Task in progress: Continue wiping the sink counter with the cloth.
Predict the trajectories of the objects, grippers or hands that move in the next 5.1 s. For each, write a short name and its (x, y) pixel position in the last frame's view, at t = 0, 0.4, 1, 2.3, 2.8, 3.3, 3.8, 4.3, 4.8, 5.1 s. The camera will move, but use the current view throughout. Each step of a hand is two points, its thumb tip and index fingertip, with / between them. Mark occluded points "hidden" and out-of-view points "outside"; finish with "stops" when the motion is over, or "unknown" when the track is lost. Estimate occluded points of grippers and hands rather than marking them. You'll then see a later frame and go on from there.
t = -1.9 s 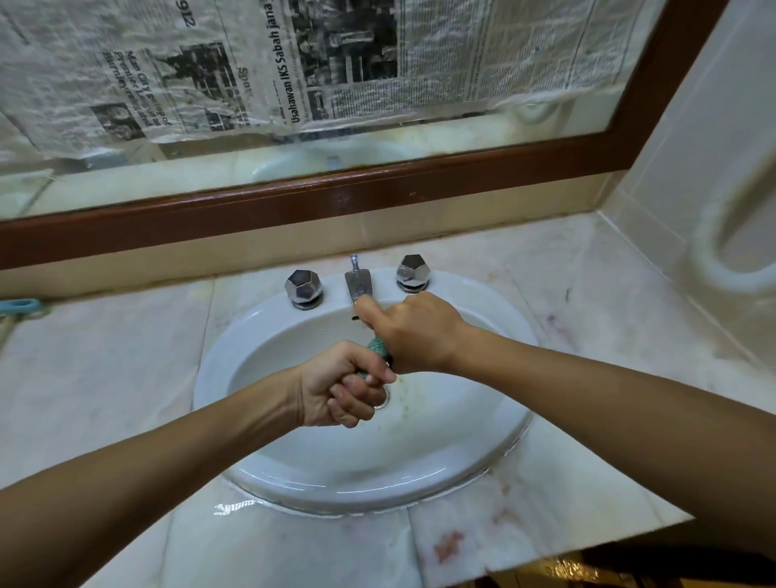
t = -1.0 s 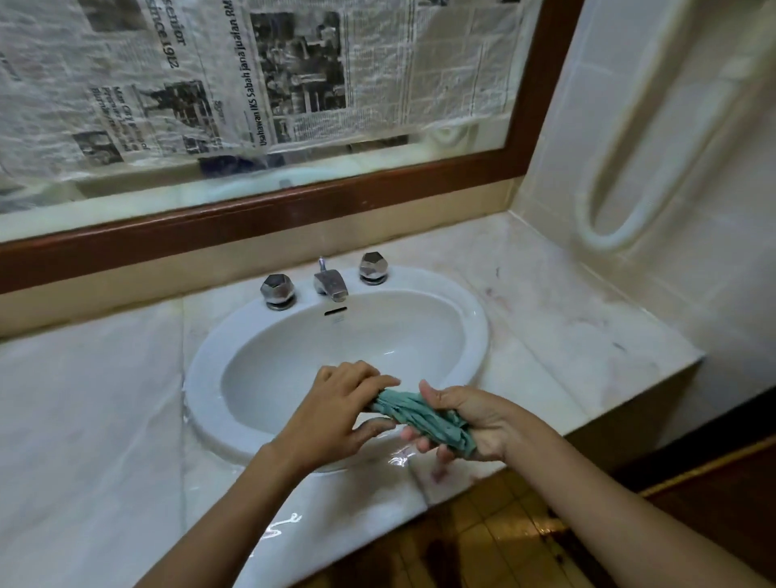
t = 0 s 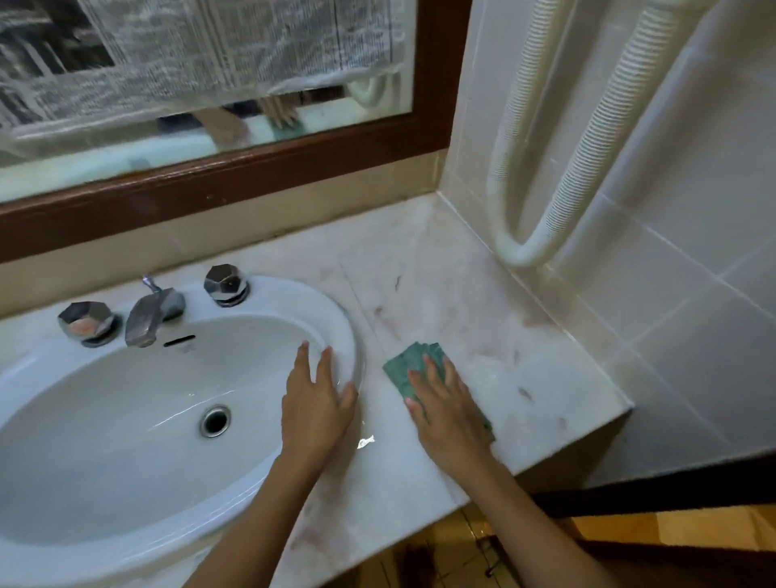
green cloth: (430, 382) (477, 310) (404, 363) (397, 307) (540, 334) (414, 399) (469, 374) (511, 373) (458, 348) (399, 382)
left hand: (349, 384)/(327, 349) (351, 373)/(328, 347) (349, 368)/(330, 346) (345, 373)/(326, 351) (347, 370)/(328, 348) (343, 374)/(327, 349) (345, 375)/(328, 349) (342, 384)/(338, 365) (261, 444)/(274, 453) (261, 446)/(271, 457)
right hand: (410, 397)/(413, 372) (457, 315)/(461, 294) (380, 383)/(377, 350) (377, 323)/(380, 294) (518, 337)/(527, 315) (389, 426)/(388, 384) (447, 392)/(452, 353) (479, 373)/(500, 343) (435, 357)/(441, 326) (373, 403)/(377, 362)

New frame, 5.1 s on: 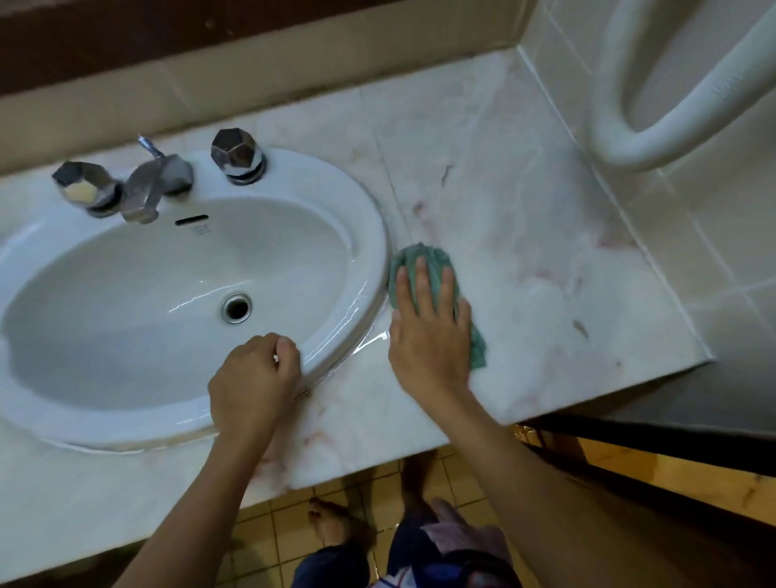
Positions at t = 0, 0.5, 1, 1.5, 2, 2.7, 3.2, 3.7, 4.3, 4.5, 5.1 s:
green cloth: (432, 297) (479, 243) (451, 307) (359, 408) (75, 513) (34, 499) outside outside outside outside outside
left hand: (275, 346)/(287, 356) (273, 349)/(278, 370) (265, 399)/(280, 385) (65, 538)/(73, 499) outside outside outside outside outside outside outside
right hand: (399, 316)/(409, 271) (444, 252)/(457, 218) (427, 323)/(426, 281) (315, 412)/(349, 371) (23, 545)/(44, 480) outside/(8, 469) outside outside outside outside outside

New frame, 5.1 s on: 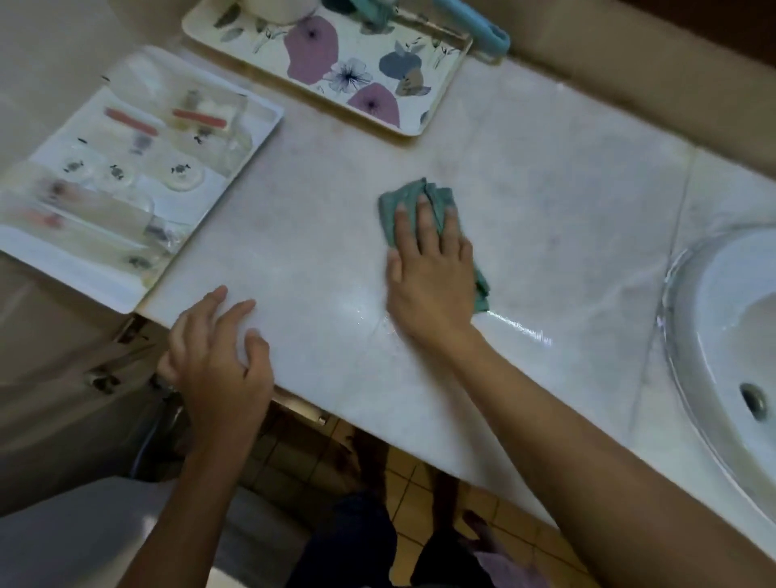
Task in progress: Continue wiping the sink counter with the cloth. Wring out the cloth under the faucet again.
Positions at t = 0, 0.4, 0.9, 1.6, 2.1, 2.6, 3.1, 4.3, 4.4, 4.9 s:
green cloth: (429, 238) (427, 245) (419, 370) (447, 248) (629, 435) outside outside outside outside outside
left hand: (254, 336)/(252, 307) (253, 331)/(249, 305) (235, 343)/(249, 324) (334, 288)/(328, 257) (389, 303)/(386, 279) (611, 477)/(616, 454) outside outside outside outside
right hand: (397, 250)/(409, 205) (403, 265)/(397, 220) (406, 413)/(382, 365) (431, 272)/(418, 234) (594, 446)/(600, 393) outside outside outside outside outside

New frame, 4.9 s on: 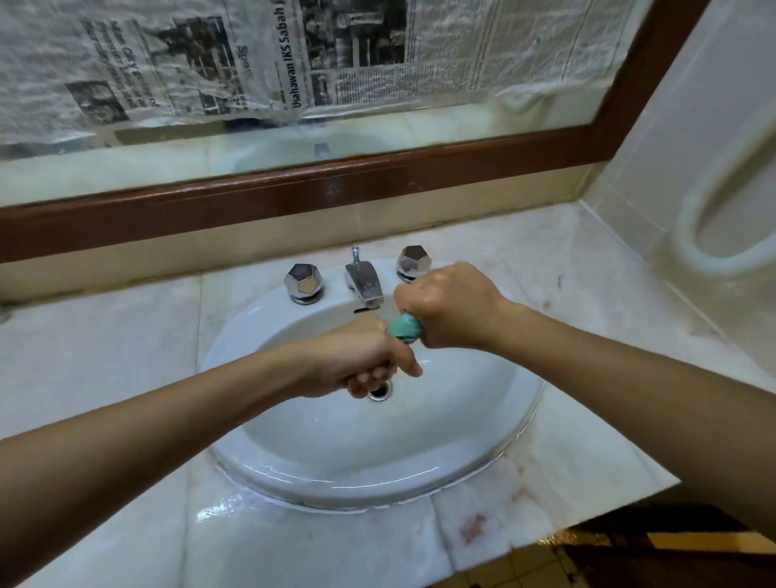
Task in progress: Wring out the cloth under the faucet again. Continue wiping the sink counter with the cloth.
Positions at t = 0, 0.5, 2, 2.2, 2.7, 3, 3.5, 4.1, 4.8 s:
green cloth: (405, 327) (396, 334) (437, 406) (452, 434) (706, 358) (623, 362) (657, 311) (631, 323) (709, 344)
left hand: (413, 372)/(388, 360) (373, 334)/(369, 308) (388, 366)/(408, 353) (399, 388)/(420, 382) (508, 396)/(515, 370) (542, 367)/(520, 333) (548, 362)/(520, 336) (559, 355)/(527, 330) (551, 350)/(526, 331)
right hand: (434, 322)/(422, 311) (393, 371)/(408, 362) (422, 381)/(414, 406) (459, 414)/(434, 425) (704, 394)/(682, 381) (625, 381)/(625, 383) (630, 310)/(639, 292) (617, 330)/(610, 312) (682, 347)/(686, 329)

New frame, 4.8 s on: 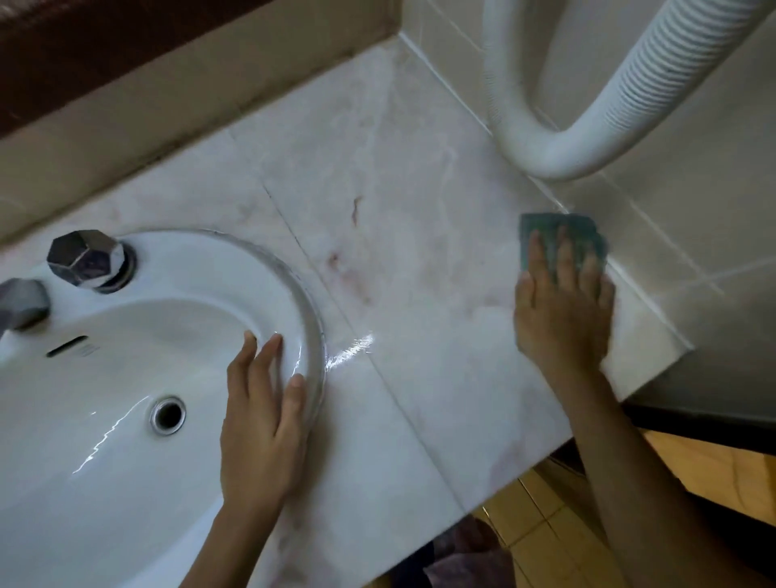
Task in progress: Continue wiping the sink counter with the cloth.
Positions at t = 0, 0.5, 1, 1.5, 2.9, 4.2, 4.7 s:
green cloth: (563, 264) (453, 397) (411, 363) (442, 286) outside outside outside
left hand: (291, 377)/(277, 335) (267, 378)/(266, 336) (296, 386)/(278, 342) (278, 390)/(282, 354) outside outside outside
right hand: (524, 280)/(538, 243) (430, 429)/(424, 375) (364, 387)/(378, 332) (403, 299)/(415, 256) outside outside outside

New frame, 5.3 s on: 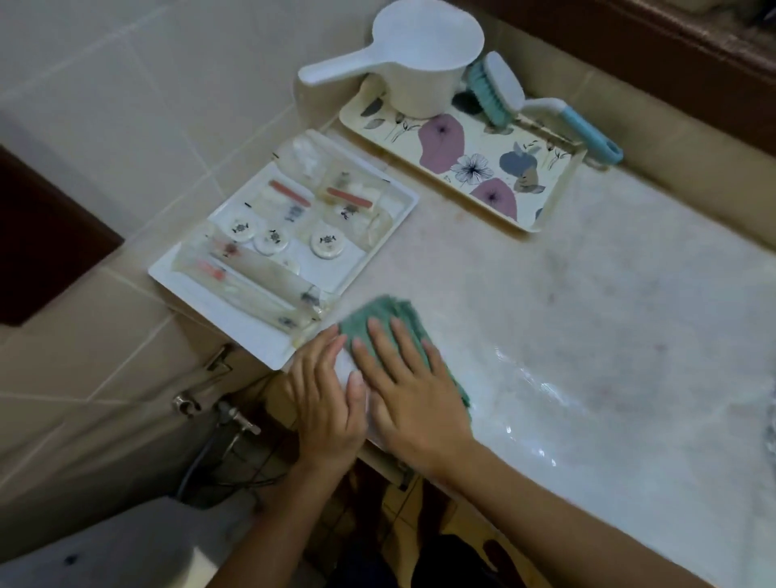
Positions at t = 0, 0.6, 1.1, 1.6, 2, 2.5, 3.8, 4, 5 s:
green cloth: (398, 352) (472, 410) (693, 489) (686, 441) (654, 428) (719, 340) (543, 351) (462, 315) (686, 569)
left hand: (354, 364)/(342, 333) (396, 355)/(401, 334) (502, 349)/(515, 333) (555, 360)/(568, 350) (699, 438)/(697, 386) (747, 363)/(764, 333) (565, 364)/(583, 326) (493, 312)/(482, 266) outside/(723, 508)
right hand: (371, 393)/(360, 338) (443, 452)/(437, 396) (649, 462)/(678, 442) (721, 437)/(712, 394) outside outside (654, 445)/(657, 416) (637, 445)/(650, 419) outside

